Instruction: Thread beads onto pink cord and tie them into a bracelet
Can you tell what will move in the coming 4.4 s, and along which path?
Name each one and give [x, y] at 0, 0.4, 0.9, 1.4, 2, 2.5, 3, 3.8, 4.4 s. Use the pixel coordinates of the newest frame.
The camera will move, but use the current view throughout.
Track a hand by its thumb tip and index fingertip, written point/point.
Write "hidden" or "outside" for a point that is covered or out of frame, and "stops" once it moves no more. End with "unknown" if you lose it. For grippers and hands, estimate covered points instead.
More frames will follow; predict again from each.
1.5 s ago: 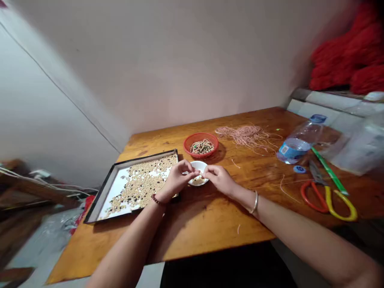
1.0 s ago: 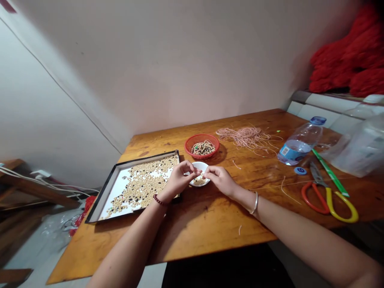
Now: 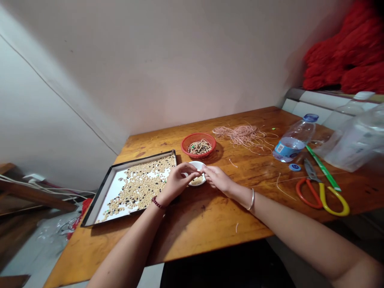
left hand: [200, 174]/[197, 172] [203, 178]/[198, 176] [167, 171]/[169, 173] [173, 171]/[172, 172] [184, 166]/[183, 167] [196, 176]/[194, 174] [196, 177]/[195, 174] [197, 178]/[196, 176] [199, 176]/[198, 178]
right hand: [201, 164]/[201, 174] [199, 168]/[200, 177] [200, 172]/[202, 176] [200, 172]/[201, 175] [199, 170]/[199, 175] [198, 173]/[199, 178] [198, 174]/[199, 179] [198, 174]/[200, 180] [200, 167]/[199, 178]

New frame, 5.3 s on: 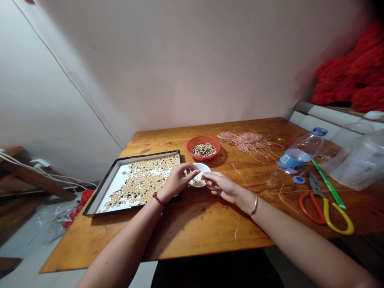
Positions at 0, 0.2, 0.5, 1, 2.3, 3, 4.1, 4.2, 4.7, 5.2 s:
left hand: [201, 172]/[199, 174] [179, 159]/[179, 158] [167, 170]/[167, 171] [171, 172]/[168, 174] [197, 181]/[196, 177] [201, 181]/[199, 180] [169, 167]/[169, 169] [170, 167]/[172, 169] stops

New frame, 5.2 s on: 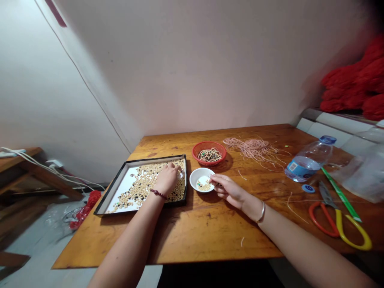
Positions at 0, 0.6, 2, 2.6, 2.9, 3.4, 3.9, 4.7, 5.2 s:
pink cord strung with beads: [216, 184] [215, 183] [214, 182] [213, 181] [209, 179] stops
left hand: [176, 172]/[180, 170] [180, 174]/[179, 175] [182, 174]/[179, 176] [183, 168]/[183, 169] [209, 179]/[207, 180] [208, 178]/[207, 180] stops

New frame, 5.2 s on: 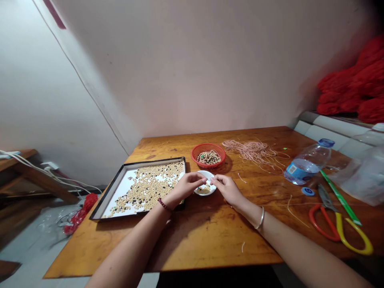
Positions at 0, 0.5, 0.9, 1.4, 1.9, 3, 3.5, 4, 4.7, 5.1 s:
pink cord strung with beads: [210, 181] [210, 181] [210, 181] [209, 181] [209, 181] [210, 183] [215, 187] [218, 188] [214, 183] [217, 187]
left hand: [208, 180]/[208, 183] [208, 180]/[208, 182] [208, 180]/[207, 182] [208, 180]/[206, 184] [208, 180]/[208, 183] [208, 181]/[209, 185] [210, 185]/[208, 186] [204, 187]/[212, 183] [195, 175]/[192, 173] [176, 177]/[176, 178]
right hand: [210, 178]/[210, 185] [210, 178]/[210, 185] [210, 179]/[210, 186] [209, 179]/[210, 186] [210, 179]/[210, 186] [209, 181]/[209, 187] [211, 175]/[211, 186] [216, 171]/[209, 185] [210, 178]/[213, 184] [212, 181]/[215, 186]

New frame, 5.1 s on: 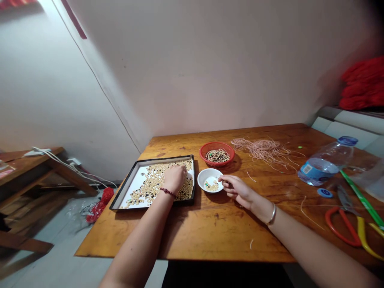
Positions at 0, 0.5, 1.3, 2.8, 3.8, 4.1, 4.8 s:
pink cord strung with beads: [225, 183] [224, 183] [220, 177] [220, 178] [220, 184] [219, 181] [227, 179]
left hand: [184, 173]/[185, 174] [187, 174]/[186, 173] [210, 177]/[209, 177] [214, 179]/[214, 180] [217, 182]/[217, 180] [217, 182]/[212, 179] [181, 173]/[181, 175]
right hand: [220, 178]/[222, 182] [220, 178]/[219, 183] [218, 175]/[221, 181] [223, 179]/[221, 175] [220, 174]/[214, 178] [214, 179]/[215, 185] [221, 174]/[223, 178]

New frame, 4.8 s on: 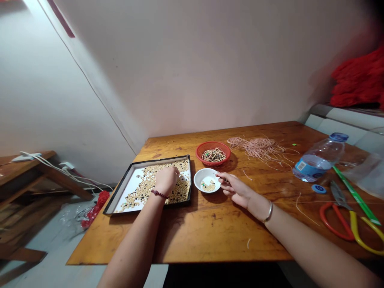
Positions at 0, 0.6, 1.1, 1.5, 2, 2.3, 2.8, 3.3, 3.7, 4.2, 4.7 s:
pink cord strung with beads: [223, 180] [223, 181] [220, 183] [219, 182] [217, 181] [212, 183] [213, 184] [213, 185] [217, 185] [218, 183] [222, 184]
left hand: [177, 175]/[178, 176] [179, 176]/[178, 179] [179, 176]/[177, 179] [179, 177]/[177, 179] [207, 180]/[206, 180] [212, 186]/[209, 184] [213, 186]/[209, 185] [213, 185]/[210, 184] [214, 185]/[213, 188] [213, 180]/[210, 183] [176, 174]/[176, 176]
right hand: [217, 175]/[219, 178] [218, 176]/[215, 177] [214, 177]/[217, 182] [213, 178]/[214, 181] [214, 177]/[217, 182] [211, 184]/[212, 185] [212, 183]/[214, 186] [212, 183]/[215, 186] [217, 171]/[215, 183] [214, 175]/[212, 181] [218, 179]/[215, 181]

